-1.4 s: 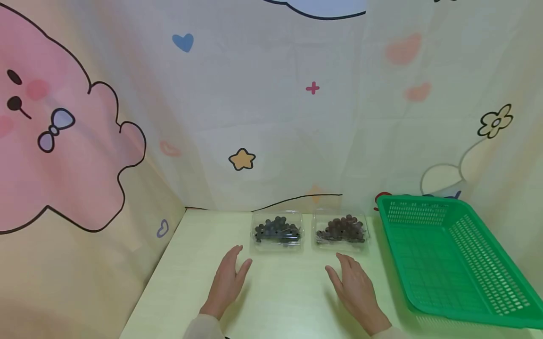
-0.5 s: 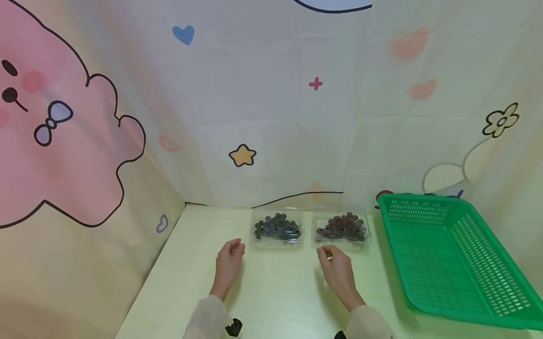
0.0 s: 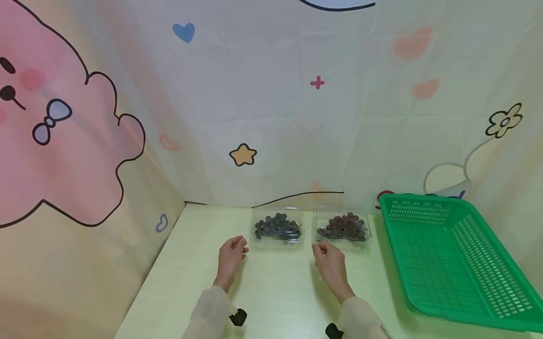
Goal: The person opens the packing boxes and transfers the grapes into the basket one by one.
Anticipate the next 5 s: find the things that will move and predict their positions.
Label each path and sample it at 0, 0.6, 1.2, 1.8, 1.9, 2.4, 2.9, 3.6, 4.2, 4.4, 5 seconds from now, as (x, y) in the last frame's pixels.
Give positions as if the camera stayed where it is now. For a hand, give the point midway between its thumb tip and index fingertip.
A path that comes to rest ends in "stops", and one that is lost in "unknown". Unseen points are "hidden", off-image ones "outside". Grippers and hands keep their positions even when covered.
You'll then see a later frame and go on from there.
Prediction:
clear plastic box of black grapes: (277, 228) (277, 228) (277, 228) (277, 228) (277, 227) (278, 229) (278, 232) (279, 236) (279, 239) (278, 240) (278, 245)
left hand: (248, 233) (251, 231) (254, 231) (256, 232) (257, 232) (258, 235) (258, 237) (256, 241) (257, 245) (257, 246) (256, 251)
right hand: (314, 240) (306, 238) (303, 236) (302, 236) (301, 235) (302, 239) (302, 242) (302, 246) (303, 250) (303, 251) (303, 257)

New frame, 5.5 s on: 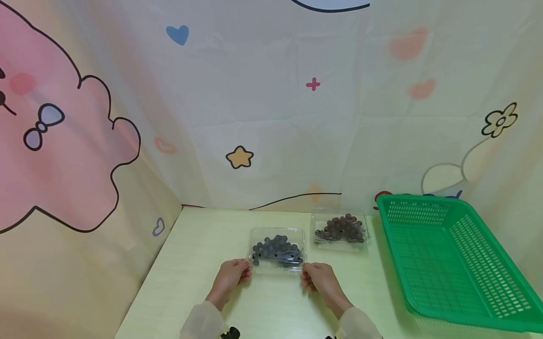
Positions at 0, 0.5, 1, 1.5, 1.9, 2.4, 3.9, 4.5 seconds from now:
clear plastic box of black grapes: (277, 250) (277, 254) (278, 258) (278, 262) (278, 264) (278, 268) (279, 279) (279, 282)
left hand: (255, 257) (255, 260) (256, 263) (255, 268) (254, 271) (255, 275) (253, 287) (254, 290)
right hand: (303, 263) (303, 268) (304, 273) (305, 279) (305, 282) (305, 286) (307, 298) (309, 302)

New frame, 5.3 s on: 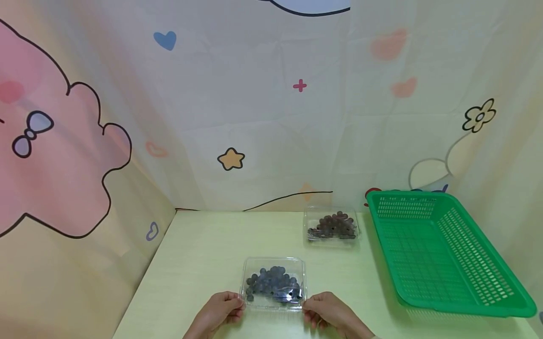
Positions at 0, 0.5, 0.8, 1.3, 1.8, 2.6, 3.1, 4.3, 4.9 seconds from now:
right hand: (303, 302) (303, 302) (303, 302) (304, 301) (305, 301) (307, 295) (304, 290) (280, 284) (268, 285)

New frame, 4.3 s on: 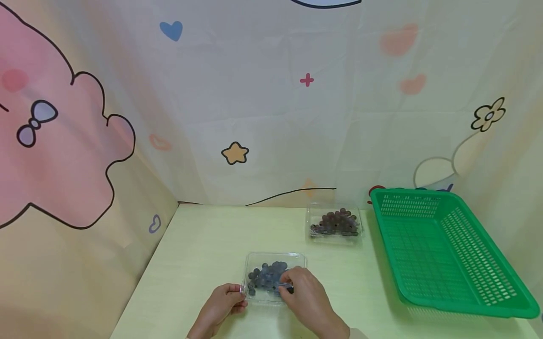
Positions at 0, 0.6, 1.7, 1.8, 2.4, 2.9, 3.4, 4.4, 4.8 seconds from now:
right hand: (282, 279) (270, 281) (251, 283) (250, 283) (248, 287) (245, 285) (246, 284) (248, 287) (249, 289)

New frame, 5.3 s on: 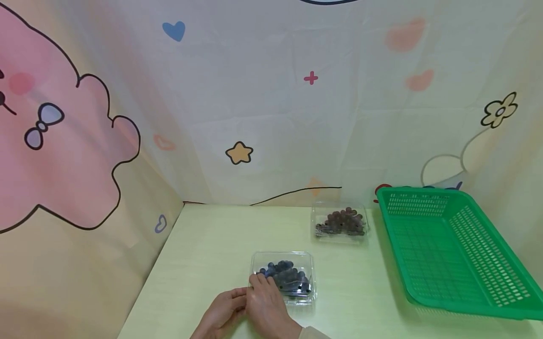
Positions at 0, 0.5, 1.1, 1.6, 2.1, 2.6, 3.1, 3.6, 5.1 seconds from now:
right hand: (256, 288) (256, 287) (256, 285) (256, 285) (257, 280) (260, 278) (270, 273) (276, 274) (293, 277)

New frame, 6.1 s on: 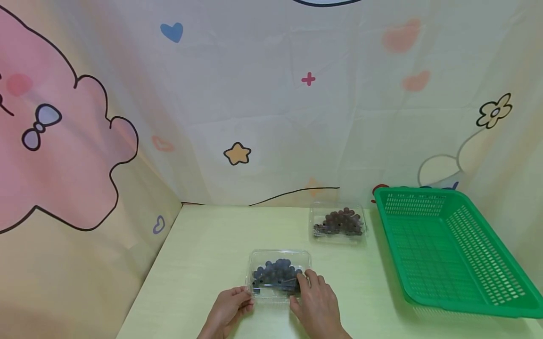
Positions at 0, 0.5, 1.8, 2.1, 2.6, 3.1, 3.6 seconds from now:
right hand: (297, 280) (298, 280) (302, 279) (305, 275) (307, 269) (307, 259) (306, 247)

